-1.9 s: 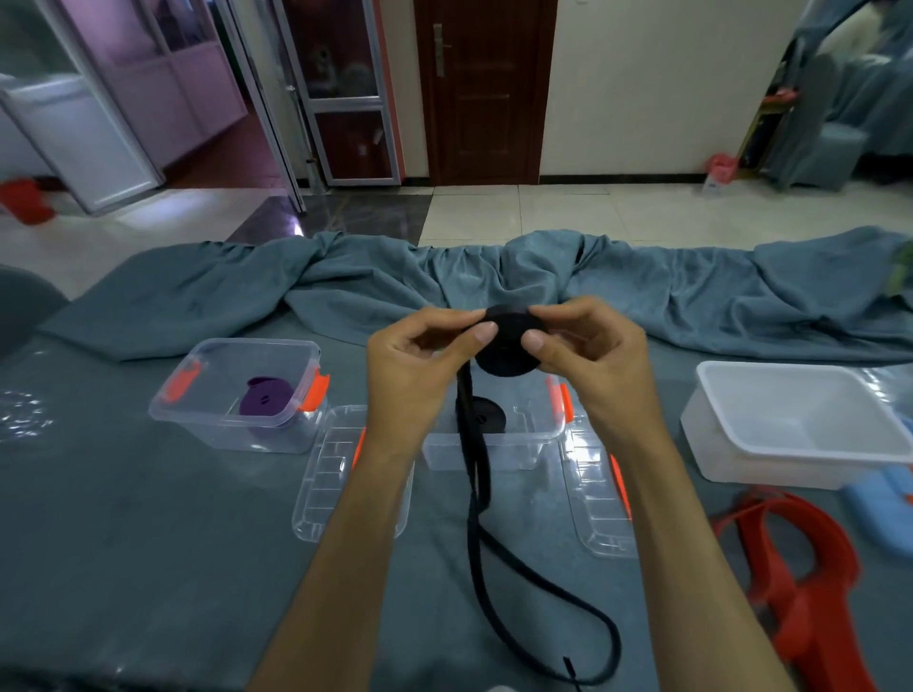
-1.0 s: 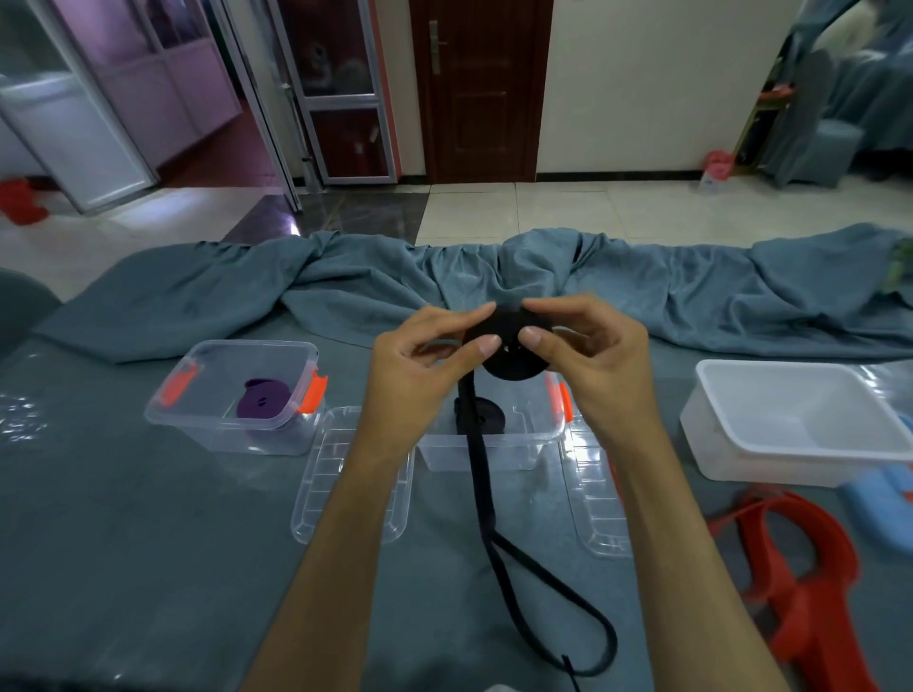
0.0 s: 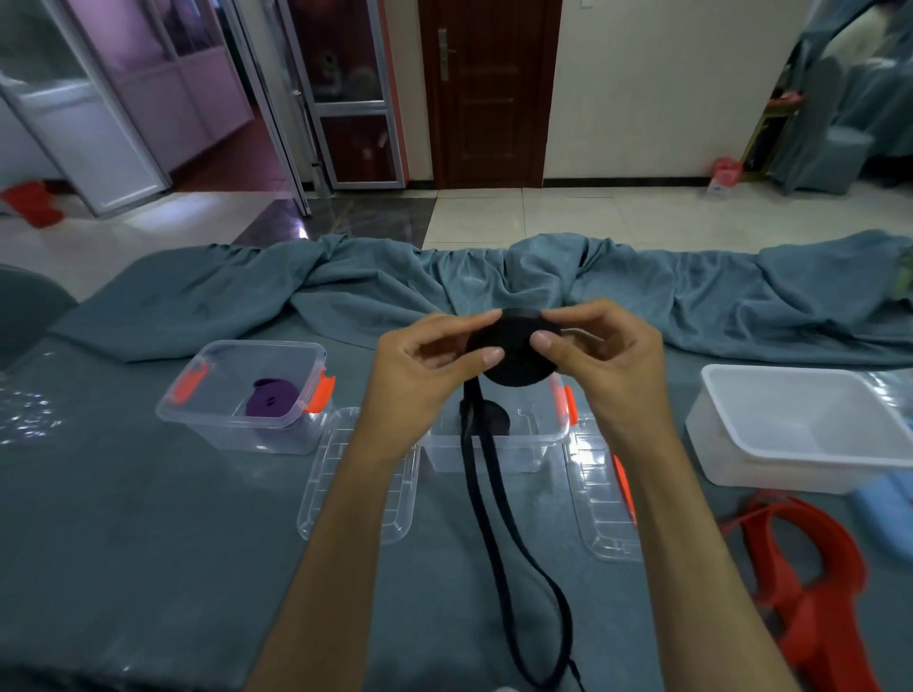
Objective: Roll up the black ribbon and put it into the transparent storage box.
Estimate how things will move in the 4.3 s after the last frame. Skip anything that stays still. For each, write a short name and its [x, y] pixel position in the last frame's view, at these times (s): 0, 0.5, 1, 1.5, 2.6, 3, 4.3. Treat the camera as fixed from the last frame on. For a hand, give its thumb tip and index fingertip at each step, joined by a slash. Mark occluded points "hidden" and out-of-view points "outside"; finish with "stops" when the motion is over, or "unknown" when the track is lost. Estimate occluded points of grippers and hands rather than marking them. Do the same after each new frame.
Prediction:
black ribbon: [515, 350] [515, 356] [517, 352] [502, 373] [511, 349] [514, 352] [505, 371]
left hand: [496, 353]/[491, 310] [500, 345]/[489, 312] [492, 344]/[487, 308] [495, 345]/[490, 319] [477, 346]/[477, 309] [481, 343]/[482, 307] [483, 359]/[479, 322]
right hand: [536, 336]/[548, 317] [527, 337]/[550, 317] [524, 339]/[540, 316] [515, 356]/[543, 344] [525, 339]/[536, 305] [520, 338]/[543, 313] [520, 364]/[541, 332]

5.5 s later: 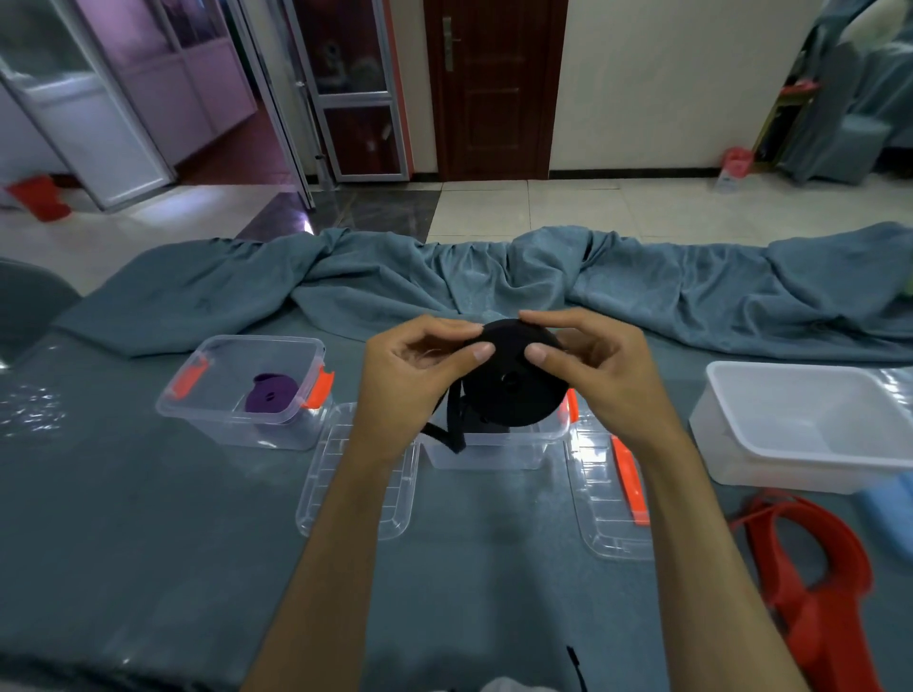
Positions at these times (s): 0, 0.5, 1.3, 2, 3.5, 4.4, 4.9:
black ribbon: [512, 374] [501, 381] [502, 382] [524, 382] [508, 417] [517, 413] [514, 424]
left hand: [485, 347]/[478, 326] [478, 350]/[472, 330] [478, 360]/[473, 327] [432, 347]/[458, 376] [486, 395]/[471, 353] [486, 383]/[491, 353] [503, 375]/[482, 368]
right hand: [527, 346]/[523, 302] [528, 360]/[519, 316] [529, 354]/[532, 336] [539, 360]/[541, 324] [528, 387]/[516, 336] [522, 396]/[519, 352] [512, 398]/[535, 361]

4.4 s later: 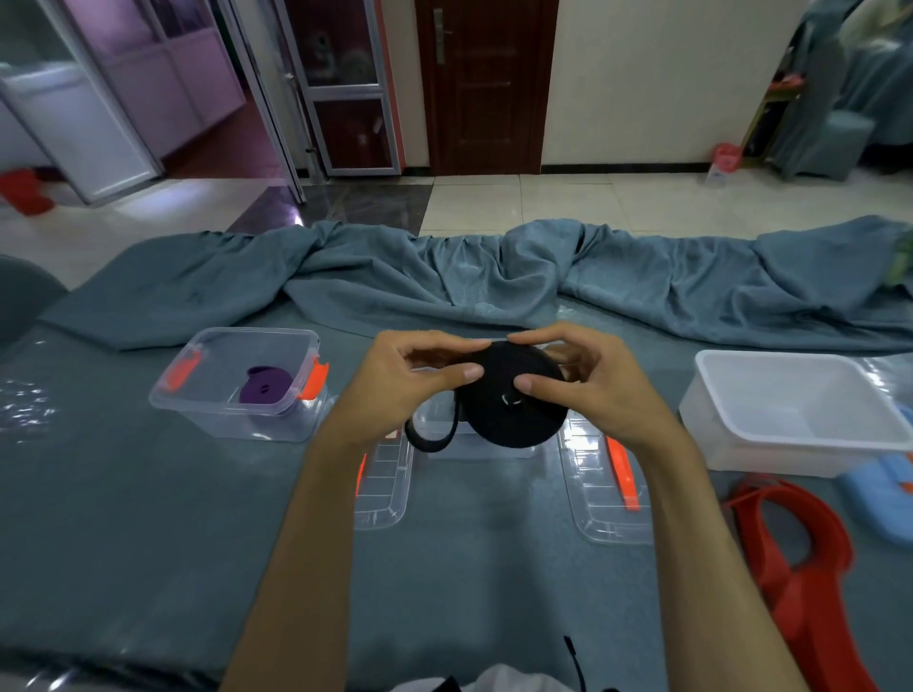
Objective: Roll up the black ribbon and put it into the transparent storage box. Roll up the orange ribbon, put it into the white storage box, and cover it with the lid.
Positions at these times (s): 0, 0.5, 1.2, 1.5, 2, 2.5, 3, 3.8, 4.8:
black ribbon: [512, 395] [509, 405] [493, 404] [488, 385] [483, 385] [479, 410] stops
left hand: [482, 367]/[486, 338] [498, 360]/[478, 352] [445, 386]/[443, 379] [454, 395]/[441, 372] [456, 383]/[451, 365] [455, 401]/[457, 384] [457, 393]/[457, 381] [518, 490]/[526, 470] [745, 599]/[726, 548]
right hand: [517, 380]/[513, 337] [508, 381]/[530, 346] [493, 375]/[509, 353] [492, 362]/[511, 351] [505, 372]/[506, 369] [491, 397]/[496, 395] [497, 385]/[500, 371] [650, 513]/[644, 495] [888, 558]/[875, 552]

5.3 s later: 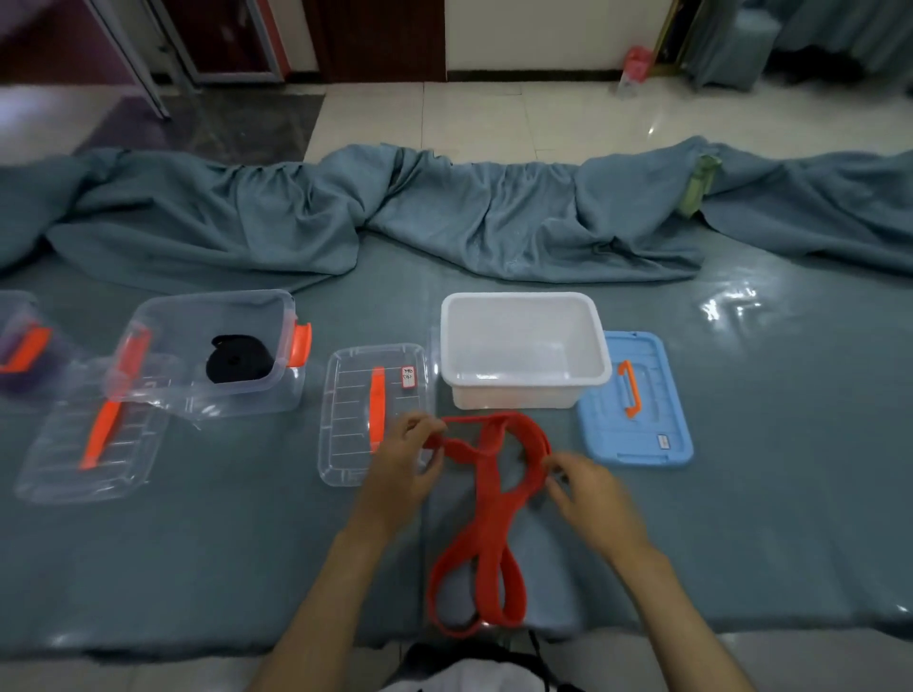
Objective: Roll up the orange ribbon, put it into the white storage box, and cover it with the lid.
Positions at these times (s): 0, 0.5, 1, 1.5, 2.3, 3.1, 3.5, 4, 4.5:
orange ribbon: [489, 507] [490, 387] [508, 391] [554, 381] [557, 354] [499, 372] [493, 360] stops
left hand: [440, 453]/[447, 435] [472, 376]/[461, 334] [519, 402]/[508, 343] [593, 380]/[581, 343] [604, 363]/[597, 327] [514, 391]/[489, 348] [500, 375]/[493, 338] [492, 362]/[491, 341] [497, 363]/[473, 330]
right hand: [550, 485]/[542, 467] [483, 376]/[494, 358] [519, 363]/[535, 376] [600, 353]/[598, 337] [611, 331]/[585, 346] [521, 390]/[529, 364] [509, 387]/[521, 364] [507, 371]/[522, 357] [511, 364]/[530, 360]

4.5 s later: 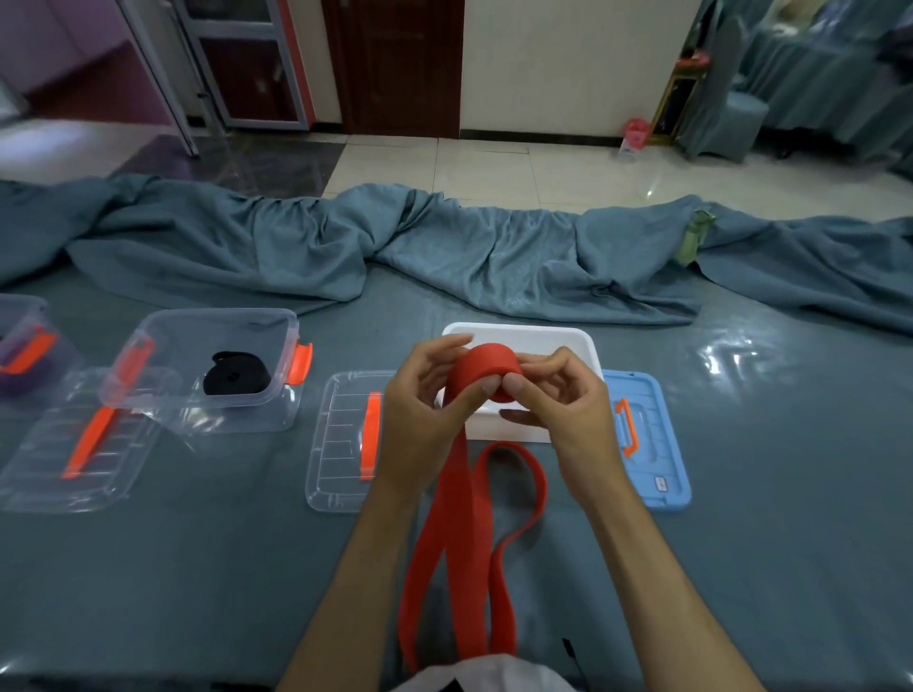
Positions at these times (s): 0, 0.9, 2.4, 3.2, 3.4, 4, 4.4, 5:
orange ribbon: [485, 377] [482, 320] [505, 381] [512, 350] [508, 348] [512, 325] [506, 324] [517, 334]
left hand: [492, 378]/[471, 345] [491, 322]/[474, 284] [509, 381]/[490, 351] [508, 361]/[484, 317] [505, 356]/[471, 295] [507, 335]/[483, 306] [508, 338]/[473, 276] [516, 340]/[483, 286]
right hand: [506, 379]/[525, 376] [501, 328]/[509, 318] [530, 381]/[538, 362] [518, 350]/[538, 324] [515, 346]/[533, 336] [533, 331]/[547, 303] [531, 317]/[542, 309] [529, 327]/[546, 295]

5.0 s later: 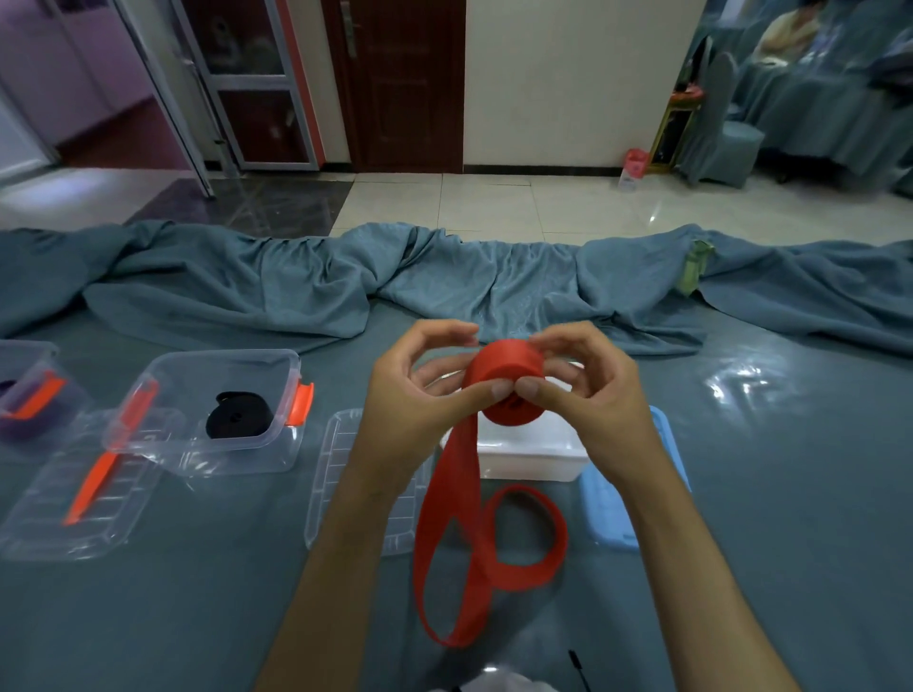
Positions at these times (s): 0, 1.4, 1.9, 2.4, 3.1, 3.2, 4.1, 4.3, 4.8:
orange ribbon: [506, 384] [530, 316] [546, 306] [557, 296] [519, 344] [521, 352] [524, 363] [510, 370] [510, 358]
left hand: [505, 390]/[472, 334] [511, 304]/[479, 241] [527, 300]/[471, 207] [540, 281]/[479, 212] [522, 332]/[480, 274] [524, 336]/[488, 294] [505, 357]/[495, 315] [498, 351]/[476, 293] [481, 360]/[471, 320]
right hand: [517, 377]/[534, 344] [549, 326]/[572, 284] [571, 284]/[610, 276] [582, 269]/[601, 236] [547, 344]/[574, 327] [547, 350]/[568, 318] [541, 359]/[560, 322] [523, 373]/[558, 346] [543, 360]/[568, 299]

